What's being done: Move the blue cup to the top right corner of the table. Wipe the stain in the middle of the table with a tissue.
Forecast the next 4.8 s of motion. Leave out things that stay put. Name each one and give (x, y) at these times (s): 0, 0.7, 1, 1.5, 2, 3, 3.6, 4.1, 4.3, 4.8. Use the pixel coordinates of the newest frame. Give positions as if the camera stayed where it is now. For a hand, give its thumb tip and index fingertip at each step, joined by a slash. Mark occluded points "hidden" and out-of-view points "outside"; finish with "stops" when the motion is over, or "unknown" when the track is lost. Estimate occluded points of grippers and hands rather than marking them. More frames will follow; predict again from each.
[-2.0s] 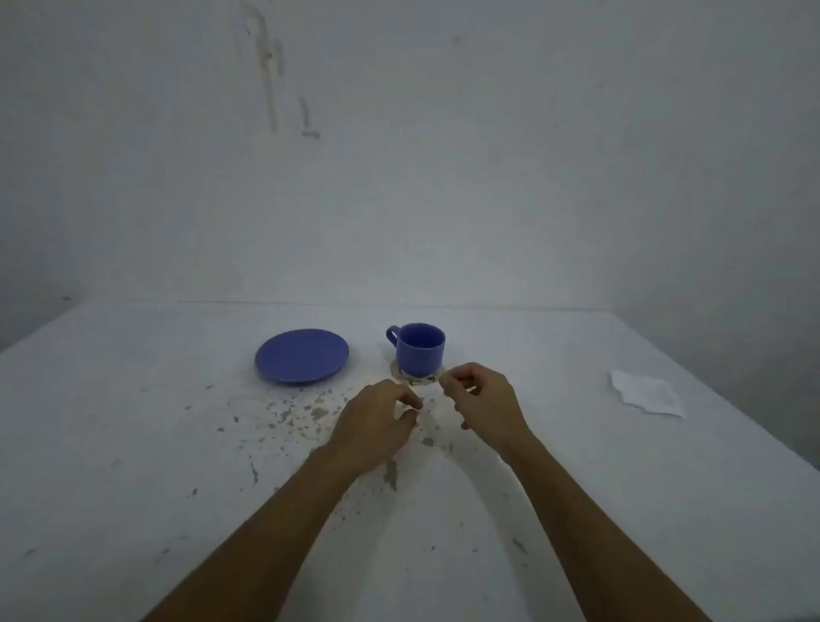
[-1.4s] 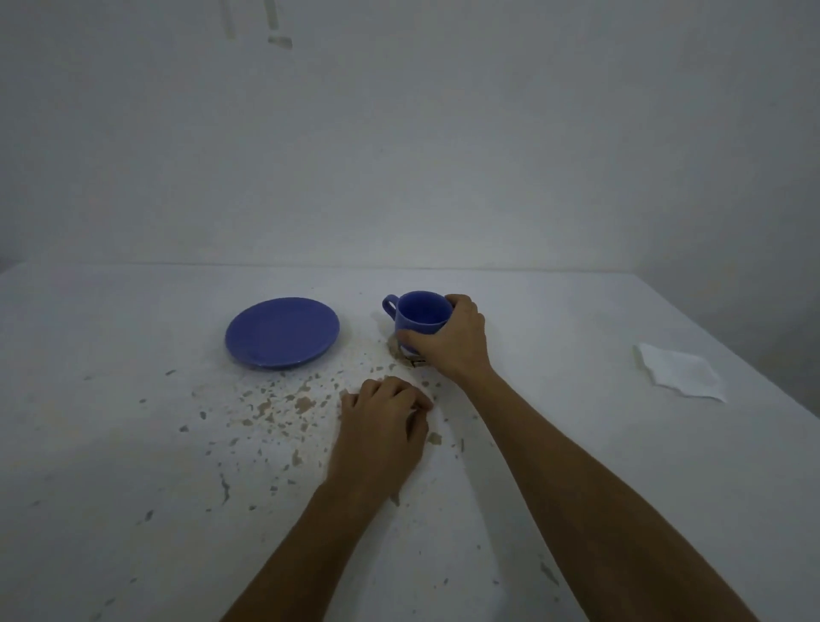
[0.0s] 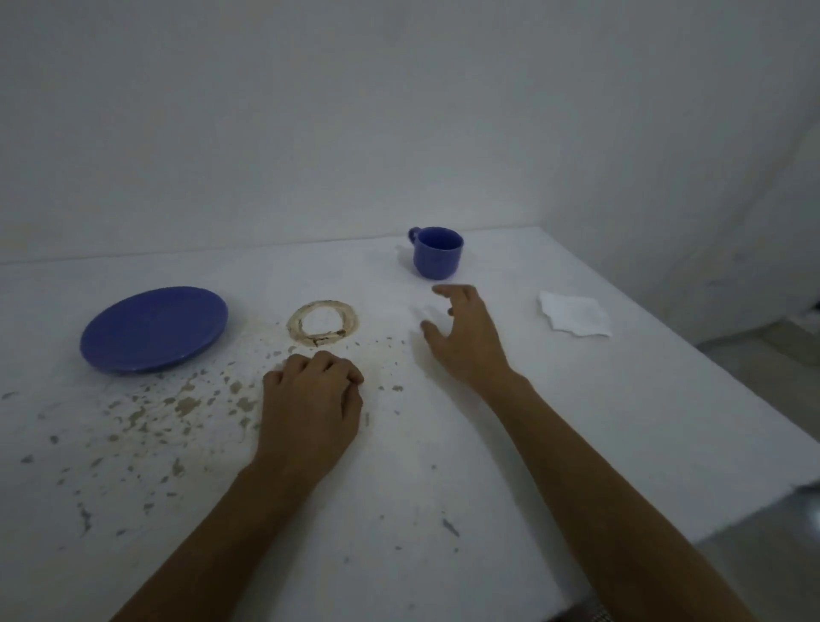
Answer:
white tissue: (575, 314) (570, 309) (564, 304) (405, 364) (343, 378) (349, 320) (343, 320) (349, 312) (343, 332) (325, 316)
left hand: (353, 383)/(358, 378) (523, 385)/(520, 388) (522, 383)/(523, 385) (400, 343)/(379, 321) (326, 365)/(300, 354) (323, 390)/(318, 370) stops
right hand: (421, 320)/(436, 287) (568, 326)/(565, 314) (578, 317)/(566, 322) (419, 361)/(408, 375) (340, 391)/(344, 363) (362, 326)/(356, 319) (356, 344)/(337, 320) (355, 336)/(345, 314) (357, 353)/(337, 326) (341, 341)/(326, 318)

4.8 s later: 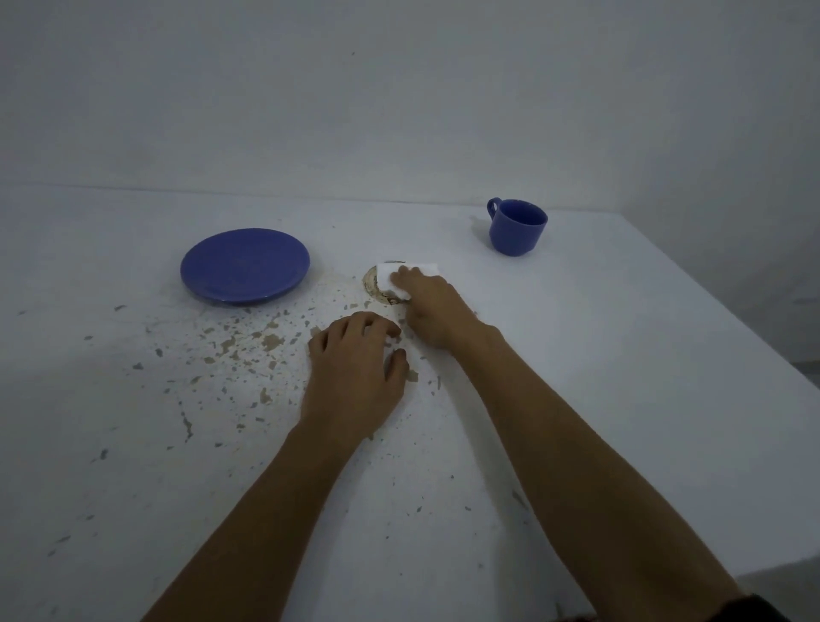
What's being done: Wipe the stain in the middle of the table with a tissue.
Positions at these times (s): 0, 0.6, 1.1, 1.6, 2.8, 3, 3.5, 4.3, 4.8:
white tissue: (401, 276) (404, 279) (416, 273) (397, 255) (368, 276) (389, 271) (368, 276) (384, 286) (394, 284)
right hand: (415, 303)/(401, 278) (417, 307)/(401, 277) (421, 301)/(410, 277) (401, 279)/(392, 264) (384, 286)/(367, 276) (395, 266)/(376, 267) (378, 294)/(365, 279) (390, 309)/(377, 290) (397, 305)/(390, 287)

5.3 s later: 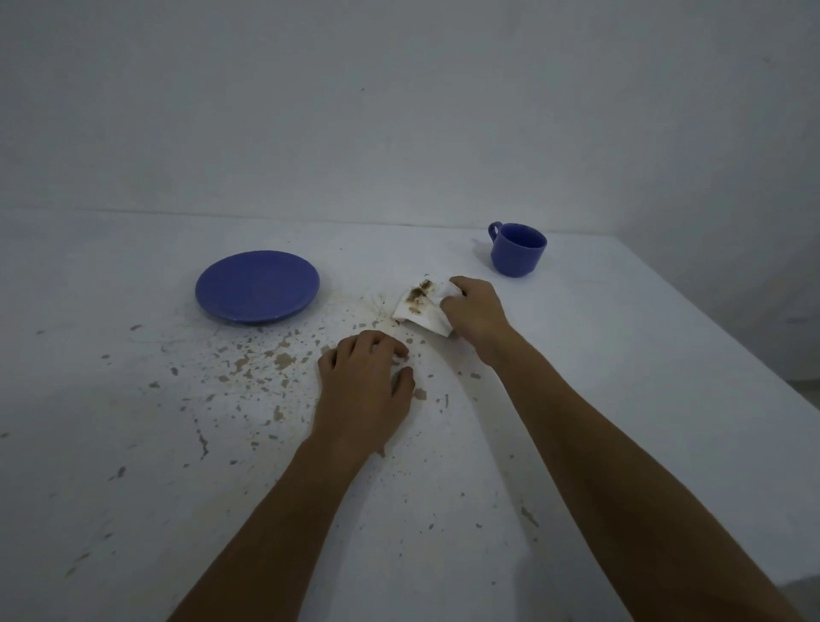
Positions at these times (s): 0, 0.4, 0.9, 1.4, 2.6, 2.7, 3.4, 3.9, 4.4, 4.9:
white tissue: (427, 305) (413, 308) (421, 291) (396, 293) (411, 288) (417, 285) (383, 318) (405, 289) (370, 306) (421, 290)
left hand: (405, 362)/(404, 348) (405, 364)/(403, 350) (406, 362)/(405, 348) (404, 364)/(404, 354) (401, 367)/(363, 328) stops
right hand: (449, 297)/(448, 278) (433, 309)/(422, 295) (440, 293)/(432, 295) (429, 312)/(404, 301) (442, 302)/(418, 295) (450, 300)/(425, 287) (417, 349)/(393, 327) (442, 311)/(421, 304) (412, 325)/(381, 308) (440, 312)/(425, 296)

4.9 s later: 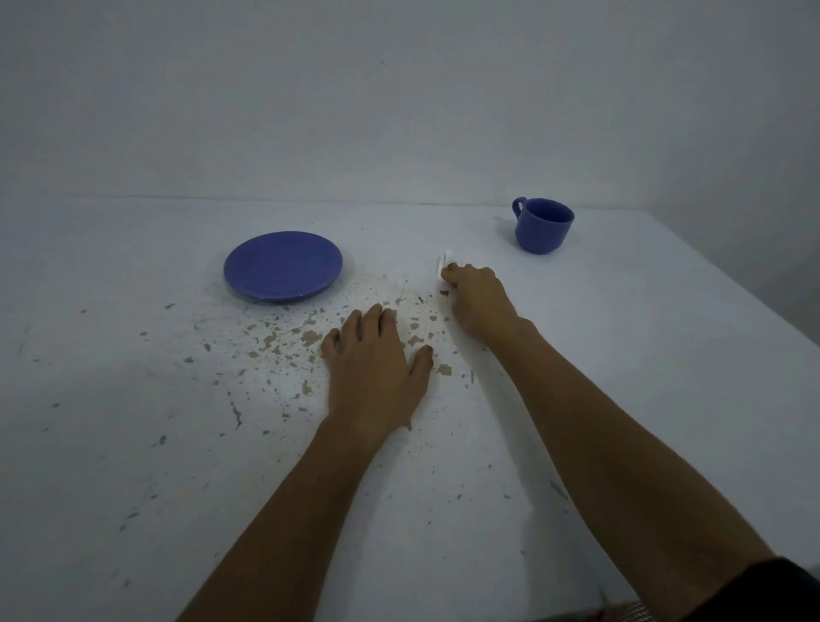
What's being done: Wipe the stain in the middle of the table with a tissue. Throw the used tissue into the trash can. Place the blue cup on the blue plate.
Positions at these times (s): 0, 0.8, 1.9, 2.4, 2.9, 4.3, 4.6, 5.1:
white tissue: (445, 265) (412, 325) outside outside outside hidden hidden hidden
blue plate: (282, 265) (282, 265) hidden hidden hidden (354, 255) (372, 273) (369, 281)
left hand: (425, 341)/(387, 303) (385, 333)/(387, 302) outside outside (806, 526)/(815, 537) (332, 347)/(336, 337) (333, 346)/(337, 337) (446, 346)/(451, 338)
right hand: (464, 290)/(448, 273) (438, 325)/(421, 317) outside outside outside (389, 273)/(393, 278) (411, 287)/(414, 292) (505, 283)/(507, 288)

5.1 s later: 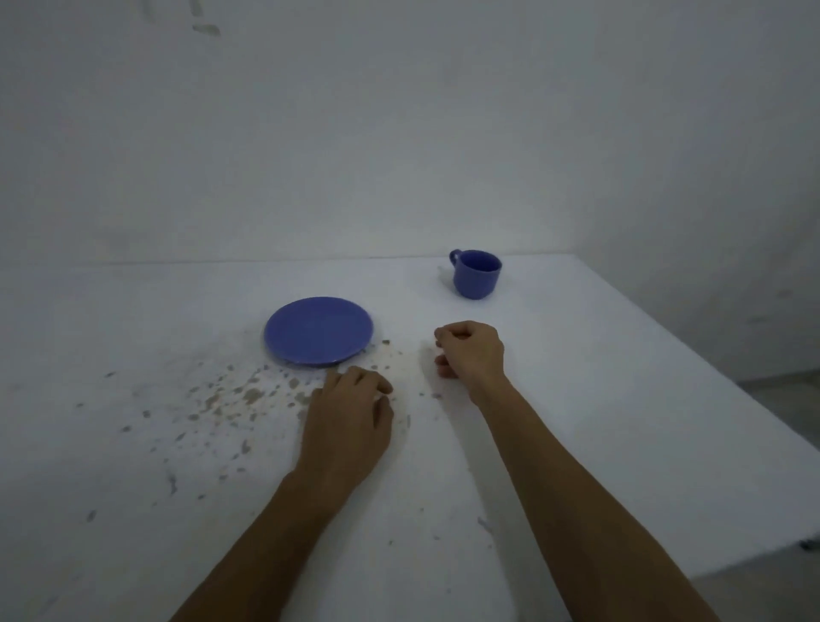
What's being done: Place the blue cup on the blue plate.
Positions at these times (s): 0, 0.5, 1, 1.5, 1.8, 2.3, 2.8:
blue cup: (475, 274) (478, 270) (444, 290) (313, 319) (326, 312) (320, 311) (319, 312)
left hand: (383, 394)/(389, 386) (442, 379)/(442, 370) (415, 377)/(417, 372) (275, 422)/(281, 402) stops
right hand: (440, 330)/(443, 334) (452, 282)/(504, 265) (420, 302)/(452, 274) (288, 343)/(314, 301) (298, 332)/(339, 291) (293, 333)/(333, 291) (309, 330)/(366, 291)

